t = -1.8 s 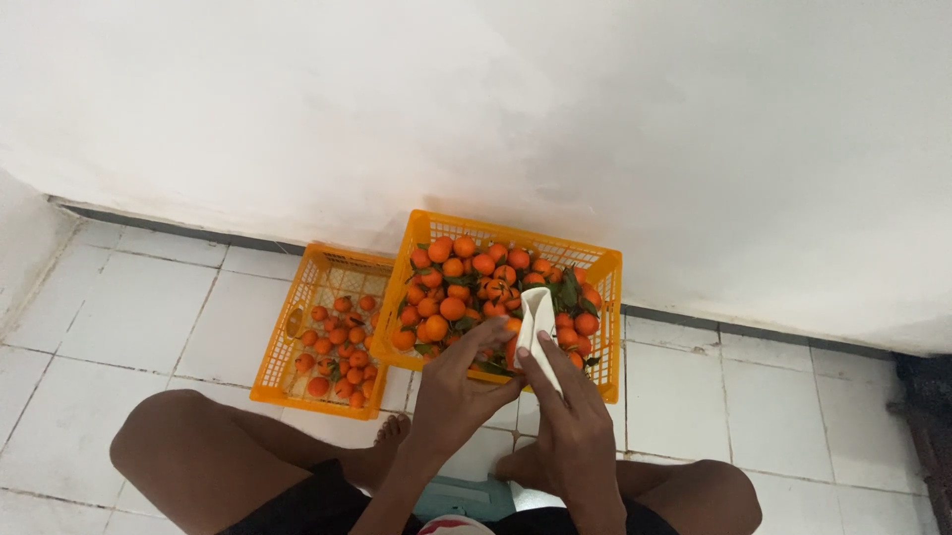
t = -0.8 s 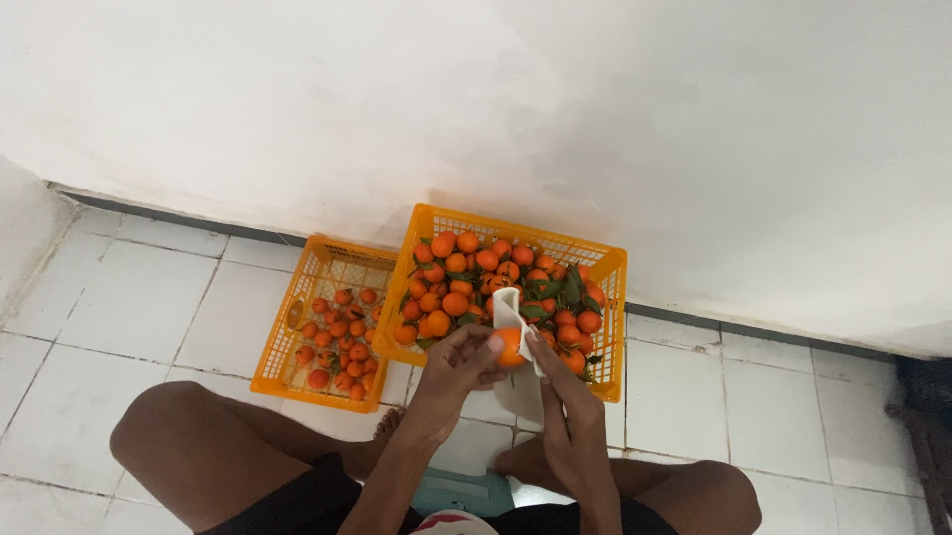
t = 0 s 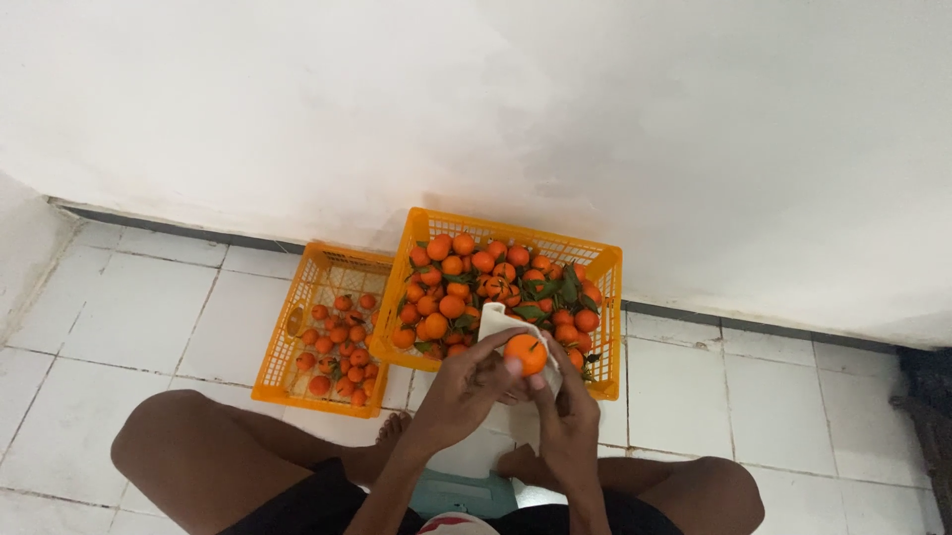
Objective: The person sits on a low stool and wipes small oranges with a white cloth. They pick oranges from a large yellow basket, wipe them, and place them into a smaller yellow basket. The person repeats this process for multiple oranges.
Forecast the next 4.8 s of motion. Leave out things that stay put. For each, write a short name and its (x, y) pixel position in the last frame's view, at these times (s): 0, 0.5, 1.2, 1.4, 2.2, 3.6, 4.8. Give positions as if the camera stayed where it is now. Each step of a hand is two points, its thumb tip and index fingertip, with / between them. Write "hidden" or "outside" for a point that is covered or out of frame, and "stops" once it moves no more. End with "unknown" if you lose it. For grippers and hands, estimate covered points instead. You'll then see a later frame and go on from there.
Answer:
white cloth: (510, 339) (539, 342) (517, 336) (513, 336) (505, 367) (511, 362) (489, 390)
small orange: (525, 354) (519, 342) (520, 366) (503, 348) (512, 346) (506, 341) (468, 322)
left hand: (521, 373)/(531, 330) (523, 369)/(515, 323) (518, 383)/(520, 341) (509, 370)/(507, 332) (521, 373)/(509, 327) (518, 369)/(500, 325) (475, 344)/(469, 303)
right hand: (534, 377)/(546, 337) (545, 393)/(539, 357) (539, 380)/(532, 341) (540, 386)/(531, 346) (530, 372)/(538, 336) (525, 386)/(537, 347) (518, 369)/(516, 344)

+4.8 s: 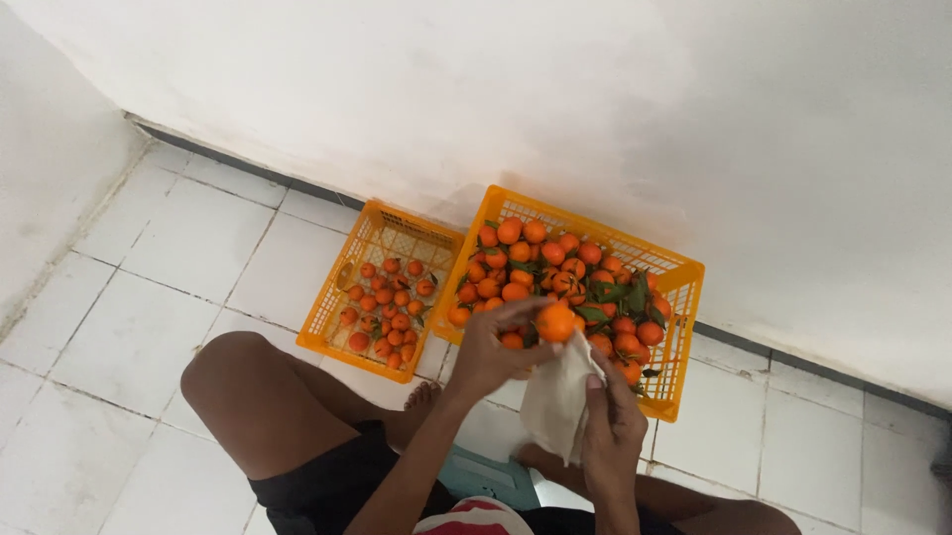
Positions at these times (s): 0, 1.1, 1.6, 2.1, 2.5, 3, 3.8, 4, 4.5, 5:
white cloth: (558, 394) hidden hidden (662, 386) (740, 361) (760, 423) (779, 437) (770, 432) (672, 390) (614, 345)
small orange: (555, 322) (369, 325) (371, 326) hidden hidden hidden hidden hidden hidden hidden
small orange: (649, 333) (649, 333) (649, 333) (649, 333) (649, 333) (649, 333) (652, 326) (664, 319) (622, 324) (596, 337)
left hand: (561, 347)/(556, 302) (385, 324)/(377, 307) (389, 327)/(378, 310) (369, 258)/(353, 231) (520, 201)/(523, 186) (653, 328)/(656, 325) (655, 344)/(650, 322) (675, 332)/(669, 308) (616, 327)/(613, 305) (603, 357)/(596, 317)

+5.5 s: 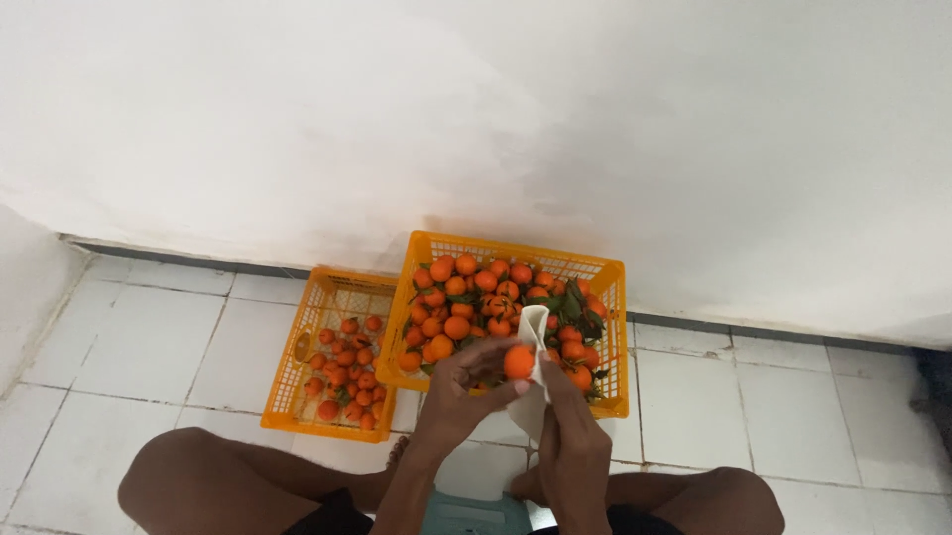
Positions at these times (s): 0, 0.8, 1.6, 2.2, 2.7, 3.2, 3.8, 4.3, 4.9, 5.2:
white cloth: (534, 360) (531, 354) (528, 352) (532, 347) (525, 348) (522, 381) (520, 386) (523, 383) (506, 390) (510, 388)
left hand: (529, 384)/(526, 343) (525, 396)/(520, 351) (525, 390)/(517, 354) (520, 381)/(505, 342) (527, 392)/(510, 350) (520, 379)/(508, 339) (521, 392)/(504, 355) (531, 399)/(512, 358) (517, 378)/(501, 335) (524, 391)/(510, 347)
right hand: (554, 404)/(544, 360) (552, 403)/(545, 359) (547, 406)/(544, 360) (544, 413)/(531, 364) (547, 407)/(540, 361) (544, 404)/(541, 360) (552, 385)/(552, 350) (551, 384)/(539, 364) (534, 385)/(523, 366) (541, 378)/(523, 363)

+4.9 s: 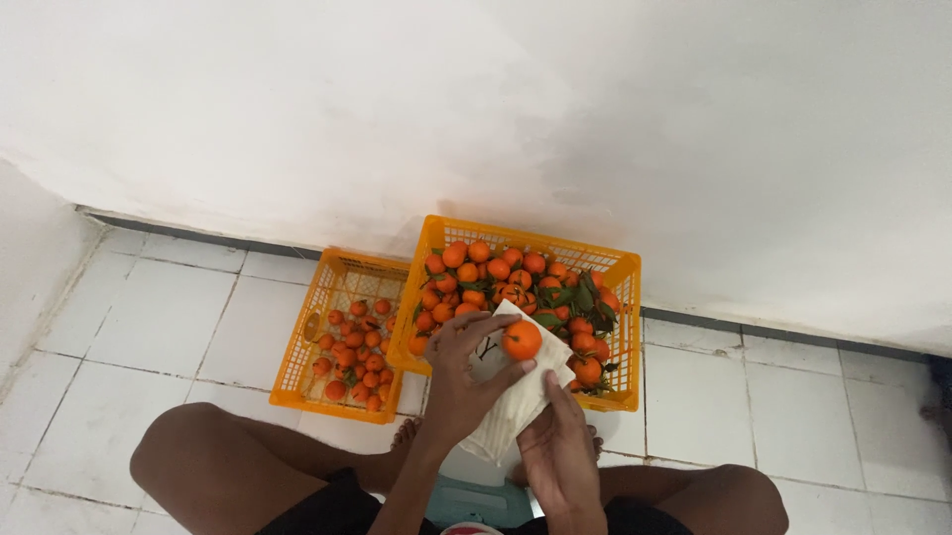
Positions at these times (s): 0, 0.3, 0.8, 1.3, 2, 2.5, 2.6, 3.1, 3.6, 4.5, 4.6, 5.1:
white cloth: (521, 377) (525, 376) (517, 381) (551, 346) (534, 341) (524, 344) (527, 353) (521, 344) (538, 351) (518, 364) (527, 350) (531, 381)
small orange: (521, 340) (531, 352) (527, 348) (527, 346) (512, 349) (515, 371) (508, 360) (518, 376) (519, 348) (512, 344) (520, 354) (530, 358)
left hand: (533, 366)/(518, 322) (540, 380)/(527, 335) (536, 375)/(520, 331) (537, 368)/(526, 319) (516, 371)/(514, 322) (516, 389)/(520, 347) (510, 377)/(514, 335) (507, 378)/(525, 350) (524, 370)/(519, 323) (517, 370)/(514, 325) (527, 378)/(525, 335) (538, 383)/(524, 341)
right hand: (550, 373)/(538, 355) (557, 367)/(539, 352) (554, 374)/(536, 355) (552, 390)/(562, 346) (555, 413)/(532, 358) (556, 402)/(536, 352) (555, 404)/(534, 355) (551, 400)/(539, 353) (554, 405)/(540, 354) (537, 397)/(540, 346) (543, 389)/(549, 343) (564, 374)/(555, 349)

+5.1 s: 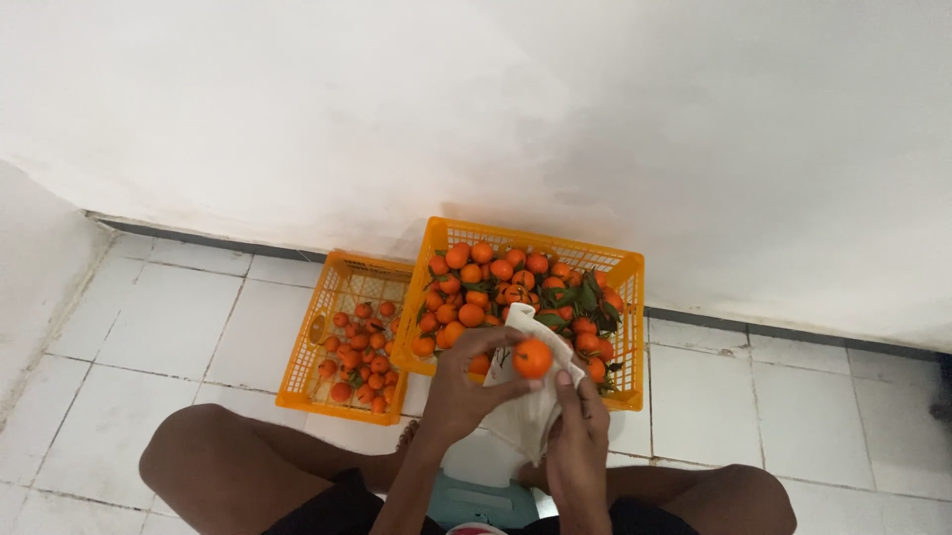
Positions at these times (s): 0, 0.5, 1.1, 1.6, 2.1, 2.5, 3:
white cloth: (533, 380) (529, 381) (535, 340) (531, 342) (520, 349) (520, 350) (523, 339)
small orange: (531, 358) (533, 348) (523, 351) (513, 349) (503, 372) (503, 367) (520, 366)
left hand: (538, 383)/(525, 341) (539, 371)/(528, 327) (533, 375)/(529, 328) (519, 377)/(512, 327) (504, 377)/(514, 347) (502, 375)/(509, 344) (529, 390)/(529, 341)
right hand: (565, 374)/(556, 348) (559, 381)/(543, 363) (563, 398)/(551, 352) (544, 397)/(530, 354) (550, 404)/(529, 361) (541, 400)/(530, 352) (545, 389)/(539, 340)

